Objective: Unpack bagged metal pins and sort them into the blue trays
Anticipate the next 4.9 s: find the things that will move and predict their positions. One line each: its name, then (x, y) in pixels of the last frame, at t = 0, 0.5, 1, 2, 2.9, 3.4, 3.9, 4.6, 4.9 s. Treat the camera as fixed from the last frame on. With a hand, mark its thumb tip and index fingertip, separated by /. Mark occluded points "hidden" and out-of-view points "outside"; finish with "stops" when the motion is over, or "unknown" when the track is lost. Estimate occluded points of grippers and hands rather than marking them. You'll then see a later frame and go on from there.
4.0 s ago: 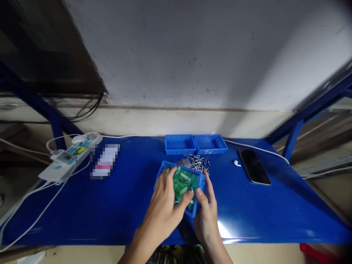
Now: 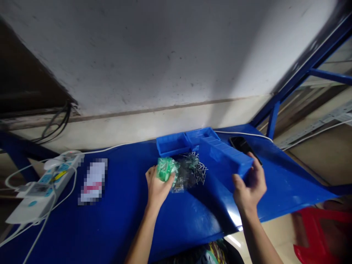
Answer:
blue plastic tray: (227, 157) (227, 168) (135, 150) (138, 150) (137, 154) (139, 160) stops
blue plastic tray: (173, 144) (173, 144) (173, 144) (171, 144) (172, 146) (175, 152) stops
blue plastic tray: (201, 136) (201, 136) (201, 136) (204, 139) (204, 139) (208, 146) stops
bunch of green plastic bags: (167, 169) (168, 172) (173, 188) stops
left hand: (172, 173)/(166, 169) (174, 173)/(152, 162) (134, 165)/(128, 157) (159, 152)/(153, 138) (159, 158)/(161, 148) (161, 165)/(163, 155) (167, 167)/(169, 160) (163, 175)/(165, 168) (161, 172)/(163, 173)
right hand: (232, 172)/(251, 155) (251, 174)/(242, 170) (148, 140)/(146, 140) (183, 140)/(184, 132) (182, 154)/(183, 139) (186, 161)/(187, 145) (191, 157)/(191, 144) (177, 181)/(172, 174) (174, 188)/(170, 172)

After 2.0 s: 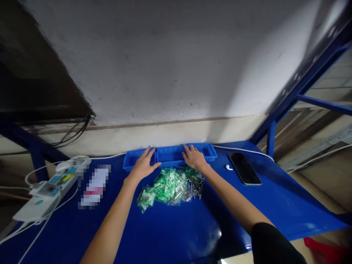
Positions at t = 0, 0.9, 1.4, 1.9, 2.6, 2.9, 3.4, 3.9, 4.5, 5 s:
blue plastic tray: (140, 159) (139, 162) (139, 168) stops
blue plastic tray: (171, 155) (171, 158) (174, 164) stops
blue plastic tray: (202, 153) (202, 153) (207, 160) stops
small green bag of pins: hidden hidden hidden hidden (168, 185) (166, 185) (176, 176) (172, 181) (176, 178) (171, 182)
left hand: (159, 162)/(155, 149) (159, 168)/(161, 158) (160, 175)/(163, 165) (165, 176)/(167, 170) (160, 184)/(163, 178) (158, 181)/(160, 182) (171, 193)/(174, 192) (158, 182)/(168, 183) (168, 193)/(176, 189) (161, 186)/(167, 185)
right hand: (183, 153)/(184, 145) (181, 166)/(182, 152) (184, 173)/(186, 157) (188, 168)/(189, 156) (172, 191)/(169, 184) (169, 198)/(167, 181) (177, 186)/(180, 187) (181, 190)/(176, 188) (180, 185)/(176, 183) (178, 194)/(169, 187)

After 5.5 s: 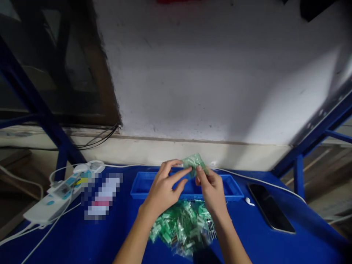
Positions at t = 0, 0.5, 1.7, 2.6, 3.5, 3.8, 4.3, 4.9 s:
small green bag of pins: (194, 164) (175, 160) (192, 164) (144, 187) stops
small green bag of pins: hidden hidden hidden (158, 204) (184, 166) (181, 164) (189, 163) (178, 161)
left hand: (183, 180)/(191, 170) (175, 161)/(178, 156) (181, 175)/(190, 170) (161, 205)/(159, 198) (164, 159)/(177, 173) (173, 167)/(175, 164) (180, 177)/(184, 169) (169, 167)/(174, 166)
right hand: (197, 168)/(194, 180) (184, 174)/(180, 160) (195, 165)/(191, 165) (191, 178)/(187, 164) (196, 173)/(193, 173) (192, 173)/(187, 165) (198, 168)/(196, 160) (183, 174)/(178, 169)

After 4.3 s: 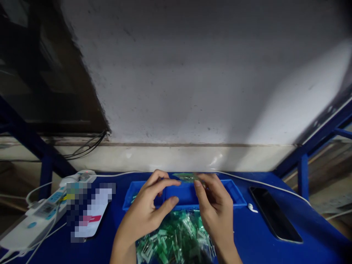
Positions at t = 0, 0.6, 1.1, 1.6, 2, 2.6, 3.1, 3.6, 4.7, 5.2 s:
small green bag of pins: (186, 177) (173, 174) (171, 175) (154, 180) (151, 198) (151, 198) (151, 198) hidden hidden hidden
small green bag of pins: hidden hidden hidden hidden (146, 246) (147, 249) (168, 221) (151, 208) (147, 200) (147, 200)
small green bag of pins: hidden hidden hidden hidden hidden hidden hidden hidden (169, 224) (162, 218)
left hand: (175, 196)/(180, 184) (162, 185)/(168, 185) (157, 174)/(170, 177) (154, 188)/(151, 172) (149, 249)/(140, 228) (150, 252)/(138, 233) (162, 227)/(167, 235) (147, 219)/(146, 210) (162, 236)/(165, 236) (156, 229)/(158, 222)
right hand: (196, 184)/(193, 174) (178, 193)/(173, 185) (183, 188)/(175, 175) (198, 185)/(193, 173) (217, 189)/(223, 194) (169, 228)/(169, 235) (174, 221)/(171, 216) (177, 227)/(167, 221) (178, 217)/(174, 205) (178, 233)/(164, 228)

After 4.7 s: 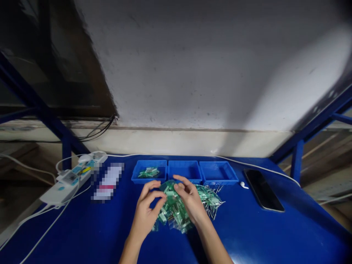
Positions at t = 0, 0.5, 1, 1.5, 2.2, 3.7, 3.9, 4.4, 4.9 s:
small green bag of pins: (168, 188) (164, 185) (165, 184) (150, 172) (150, 172) (150, 172) hidden hidden hidden
small green bag of pins: hidden hidden hidden hidden (168, 195) (160, 188) (163, 184) (149, 172) (149, 172)
small green bag of pins: hidden hidden hidden hidden hidden hidden hidden (164, 200) (163, 192)
left hand: (163, 196)/(165, 197) (159, 192)/(160, 189) (158, 194)/(161, 192) unknown
right hand: (176, 183)/(174, 177) (176, 196)/(165, 191) (172, 190)/(167, 190) (177, 189)/(170, 179) (178, 181)/(170, 184) (171, 193)/(164, 192) (174, 194)/(166, 190) (188, 184)/(182, 196) (170, 188)/(170, 188)

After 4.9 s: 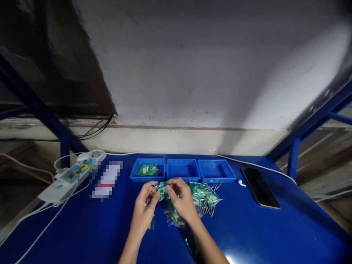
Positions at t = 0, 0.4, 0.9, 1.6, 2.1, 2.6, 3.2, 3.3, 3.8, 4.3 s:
small green bag of pins: (161, 190) (159, 193) (166, 186) (140, 198) (144, 191) (142, 216) (163, 192) (162, 181) (147, 171) (147, 171)
small green bag of pins: hidden hidden hidden (184, 209) (190, 229) (190, 232) stops
left hand: (159, 191)/(156, 183) (156, 189)/(156, 189) (158, 197)/(162, 192) (136, 208)/(136, 205) (143, 203)/(140, 196) (138, 225)/(140, 221) (155, 185)/(162, 186) (153, 179)/(159, 179) (157, 180)/(150, 168) (171, 189)/(171, 187)
right hand: (168, 185)/(168, 185) (165, 188)/(166, 194) (170, 183)/(173, 178) (180, 213)/(170, 203) (183, 253)/(184, 232) (179, 243)/(177, 235) (172, 193)/(163, 192) (168, 188)/(154, 186) (191, 190)/(188, 182) (187, 194)/(184, 189)

